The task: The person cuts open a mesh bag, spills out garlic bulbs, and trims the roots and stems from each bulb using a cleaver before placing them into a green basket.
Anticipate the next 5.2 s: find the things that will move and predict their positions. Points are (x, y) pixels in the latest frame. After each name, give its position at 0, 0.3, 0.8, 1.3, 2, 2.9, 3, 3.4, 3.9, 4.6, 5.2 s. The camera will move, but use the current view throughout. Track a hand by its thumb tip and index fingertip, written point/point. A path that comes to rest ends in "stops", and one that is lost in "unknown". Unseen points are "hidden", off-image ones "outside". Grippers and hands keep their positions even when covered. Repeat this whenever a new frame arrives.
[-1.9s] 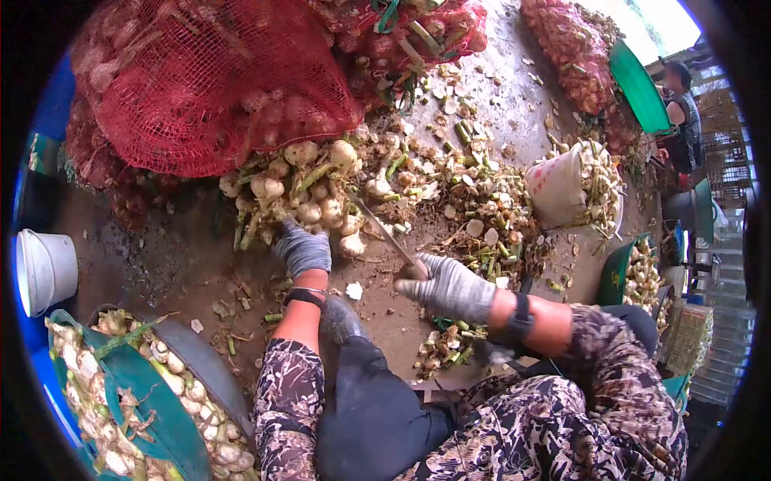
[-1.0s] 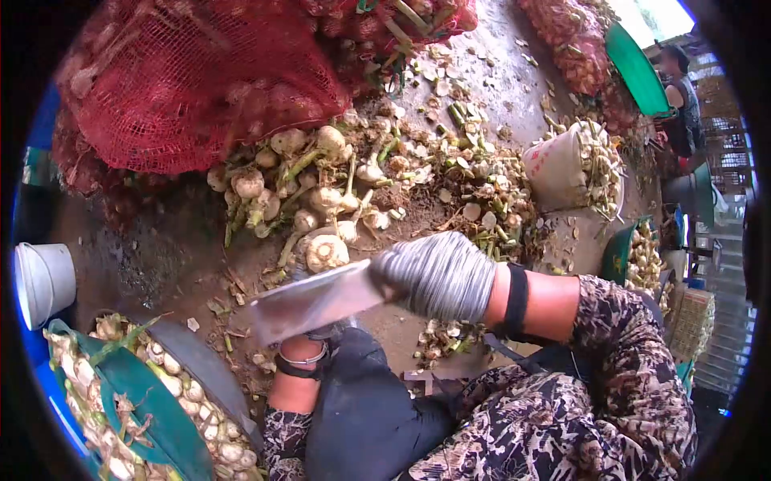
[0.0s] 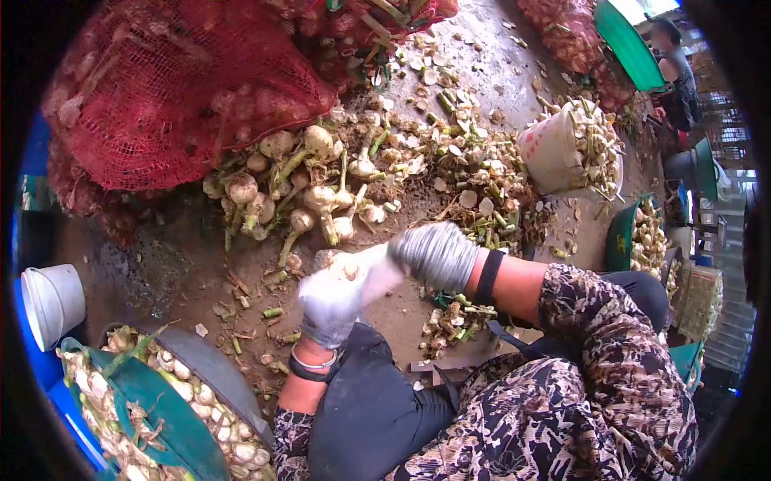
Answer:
steel cleaver: (361, 277) (365, 197) (341, 253) (415, 211) (350, 240) (344, 310) (360, 278) (350, 195) (334, 293) (411, 244) (375, 270)
garlic bulb with stem: (346, 269) (369, 265) (361, 274) (93, 451) hidden hidden hidden hidden hidden hidden hidden
garlic bulb with stem: (302, 220) (302, 220) (302, 220) (302, 220) (314, 233) (339, 271) (340, 276) (366, 266) (350, 258) hidden hidden
left hand: (375, 292)/(357, 265) (388, 278)/(357, 239) (347, 254)/(353, 240) (126, 427)/(99, 364) (327, 254)/(310, 232) (350, 290)/(349, 274) (359, 297)/(357, 283) (385, 270)/(348, 228) (362, 275)/(360, 260) unknown
right hand: (415, 245)/(413, 241) (382, 244)/(382, 241) (379, 284)/(375, 246) (441, 239)/(446, 234) (398, 254)/(401, 241) (407, 278)/(402, 271) (418, 247)/(414, 243) (368, 248)/(366, 251) (396, 289)/(387, 258) (439, 265)/(435, 258) (411, 288)/(416, 272)

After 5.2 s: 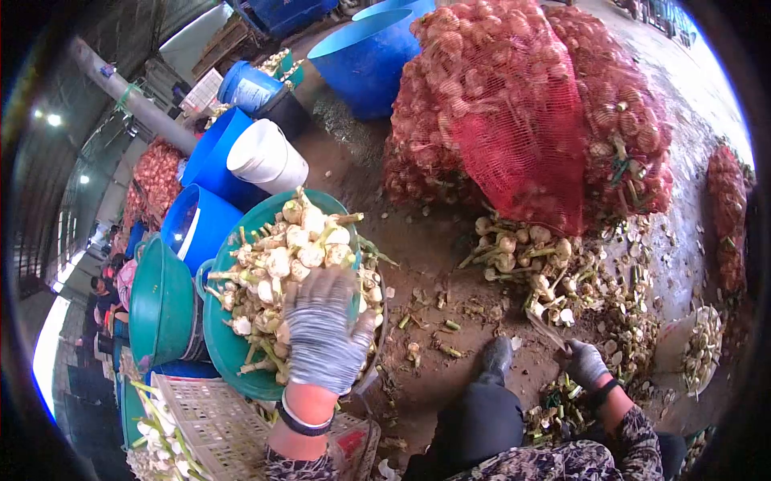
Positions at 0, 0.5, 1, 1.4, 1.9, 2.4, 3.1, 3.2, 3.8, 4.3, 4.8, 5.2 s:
steel cleaver: (548, 333) (544, 362) (554, 355) (563, 349) hidden hidden (559, 353) (555, 353) (564, 338) (572, 326) (586, 338) (563, 318)
left hand: (373, 309)/(349, 265) (311, 323)/(304, 281) (277, 313)/(277, 286) (339, 268)/(326, 236) (351, 251)/(317, 219) (301, 265)/(271, 233) (317, 248)/(295, 218) (341, 248)/(321, 215) (241, 305)/(238, 308) (304, 295)/(300, 269) (550, 311)/(546, 293) (544, 321)/(542, 318)
right hand: (557, 356)/(565, 350) (550, 366)/(556, 358) (580, 370)/(583, 361) (572, 388)/(576, 377) (561, 376)/(568, 371) (578, 372)/(577, 364) (562, 376)/(571, 375) (560, 378)/(570, 378) (568, 371)/(570, 369) (575, 353)/(579, 349) (588, 363)/(591, 359) (578, 339)/(584, 332)

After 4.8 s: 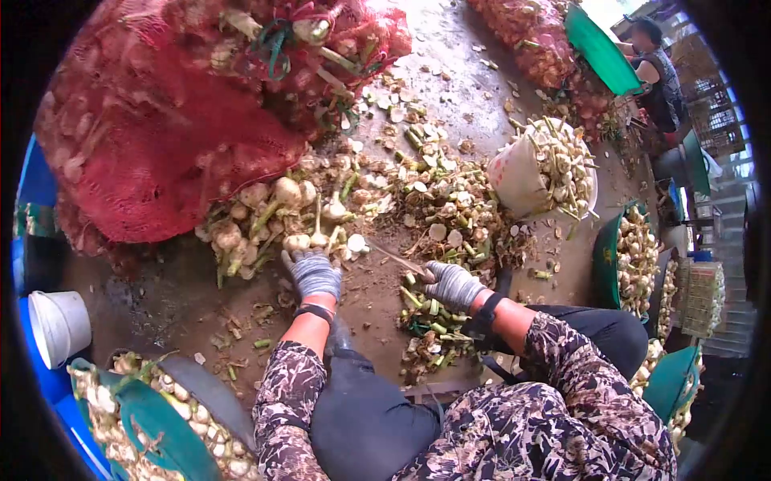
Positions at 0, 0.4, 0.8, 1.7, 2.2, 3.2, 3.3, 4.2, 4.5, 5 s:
steel cleaver: (398, 259) (345, 273) (394, 230) (316, 318) (321, 323) (351, 229) (358, 265) (383, 246) (352, 248) (314, 311)
garlic bulb with stem: hidden (334, 261) (346, 280) (325, 283) (328, 288) (351, 281) (349, 291) hidden hidden hidden
garlic bulb with green stem: (296, 243) (296, 243) (296, 243) (296, 243) (296, 243) (296, 243) (296, 243) (296, 243) (300, 241) (318, 284)
left hand: (334, 260)/(315, 243) (338, 272)/(334, 270) (352, 284)/(345, 269) (320, 305)/(331, 284) (334, 306)/(331, 278) (327, 285)/(317, 256) (330, 280)/(335, 263) (280, 256)/(274, 250) (309, 242)/(298, 243) (305, 295)/(318, 277)
right hand: (423, 283)/(424, 273) (383, 282)/(386, 265) (389, 258)/(396, 245) (374, 303)/(369, 294) (381, 307)/(377, 300) (351, 293)/(349, 257) (353, 302)/(351, 268) (404, 272)/(410, 267) (382, 271)/(388, 261) (380, 302)/(373, 290)

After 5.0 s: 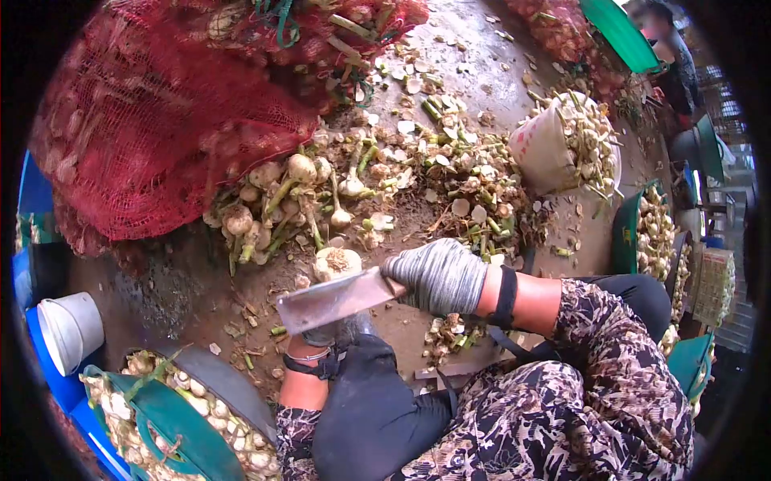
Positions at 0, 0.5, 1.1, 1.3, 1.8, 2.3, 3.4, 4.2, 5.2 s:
steel cleaver: (337, 299) (354, 309) (338, 337) (337, 343) (365, 243) (369, 228) (420, 213) (354, 256) (347, 220)
garlic bulb with green stem: (337, 266) (348, 282) (335, 292) (338, 293) (353, 313) (360, 283) hidden hidden hidden
small garlic bulb with thin stem: (341, 218) (341, 218) (341, 218) (341, 218) (341, 218) (341, 218) (341, 218) hidden (318, 266)
left hand: (324, 279)/(337, 259) (360, 316)/(362, 293) (344, 314)/(341, 293) (343, 316)/(340, 293) (374, 331)/(365, 300) (319, 283)/(339, 251) (289, 248)/(280, 230) (349, 253)/(353, 246) (338, 282)/(327, 250)
right hand: (408, 287)/(400, 274) (411, 283)/(407, 277) (398, 309)/(391, 297) (402, 314)/(392, 301) (422, 256)/(419, 251) (368, 294)/(368, 259) (450, 243)/(448, 234) (404, 263)/(396, 245) (369, 258)/(373, 239)

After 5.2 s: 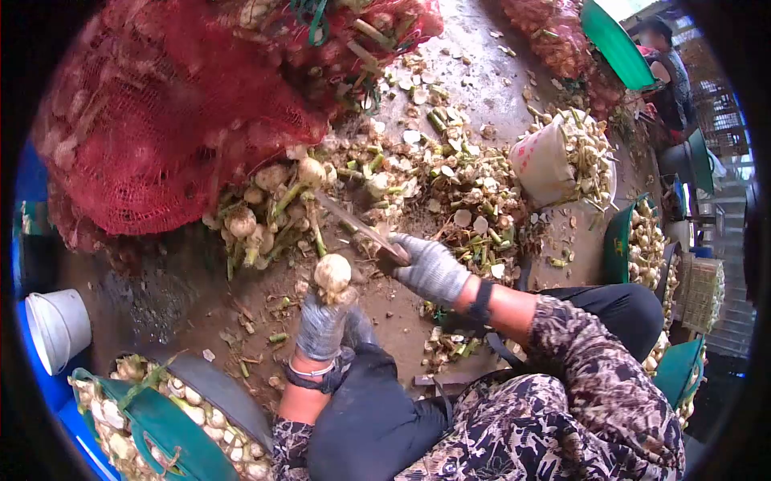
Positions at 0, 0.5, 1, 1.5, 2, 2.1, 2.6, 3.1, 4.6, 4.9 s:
steel cleaver: (359, 226) (349, 307) (375, 262) (457, 191) (436, 209) (429, 213) (357, 300) (408, 223) (431, 254) (359, 240)
small garlic bulb with thin stem: (333, 272) (346, 275) (351, 305) (362, 217) hidden hidden hidden hidden hidden hidden
garlic bulb with green stem: (378, 184) (378, 184) (378, 184) (394, 215) (403, 234) (408, 242) (365, 268) (335, 295) hidden hidden
large garlic bulb: (240, 221) (240, 221) (240, 221) (240, 221) (240, 221) (240, 221) (240, 221) (240, 221) (240, 222) (271, 229)
left hand: (351, 288)/(338, 256) (356, 292)/(351, 270) (369, 312)/(355, 281) (375, 220)/(375, 194) (408, 249)/(403, 230) (414, 252)/(406, 237) (363, 287)/(364, 263) (368, 301)/(357, 282) (252, 222)/(235, 207) (288, 233)/(271, 214)
right hand: (381, 265)/(384, 246) (417, 287)/(412, 284) (436, 264)/(428, 256) (466, 221)/(467, 215) (462, 238)/(461, 222) (459, 242)/(456, 227) (421, 295)/(413, 283) (435, 243)/(440, 236) (428, 267)/(435, 259) (395, 270)/(393, 249)

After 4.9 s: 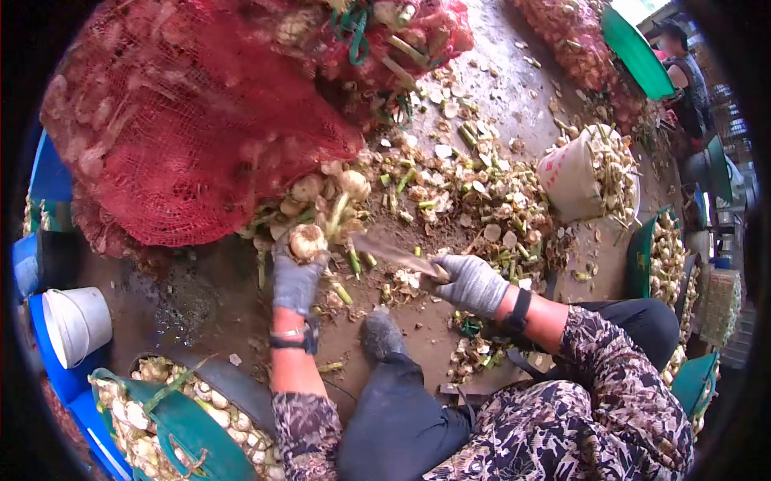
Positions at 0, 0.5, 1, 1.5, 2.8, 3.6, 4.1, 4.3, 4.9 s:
steel cleaver: (395, 255) (367, 332) (385, 324) (431, 216) (436, 212) (390, 337) (453, 255) (465, 248) (401, 279)
large garlic bulb: (307, 242) (375, 291) (382, 290) (375, 297) (393, 290) (388, 299) (296, 369) hidden hidden
left hand: (325, 246)/(307, 226) (370, 301)/(364, 269) (400, 311)/(386, 280) (415, 306)/(377, 264) (383, 309)/(372, 268) (397, 322)/(397, 295) (328, 369)/(287, 347) unknown
right hand: (429, 285)/(428, 264) (430, 318)/(428, 311) (439, 302)/(432, 292) (448, 256)/(447, 247) (429, 250)/(434, 271) (456, 322)/(450, 310) (487, 272)/(484, 266) (488, 272)/(493, 266) (437, 293)/(435, 281)

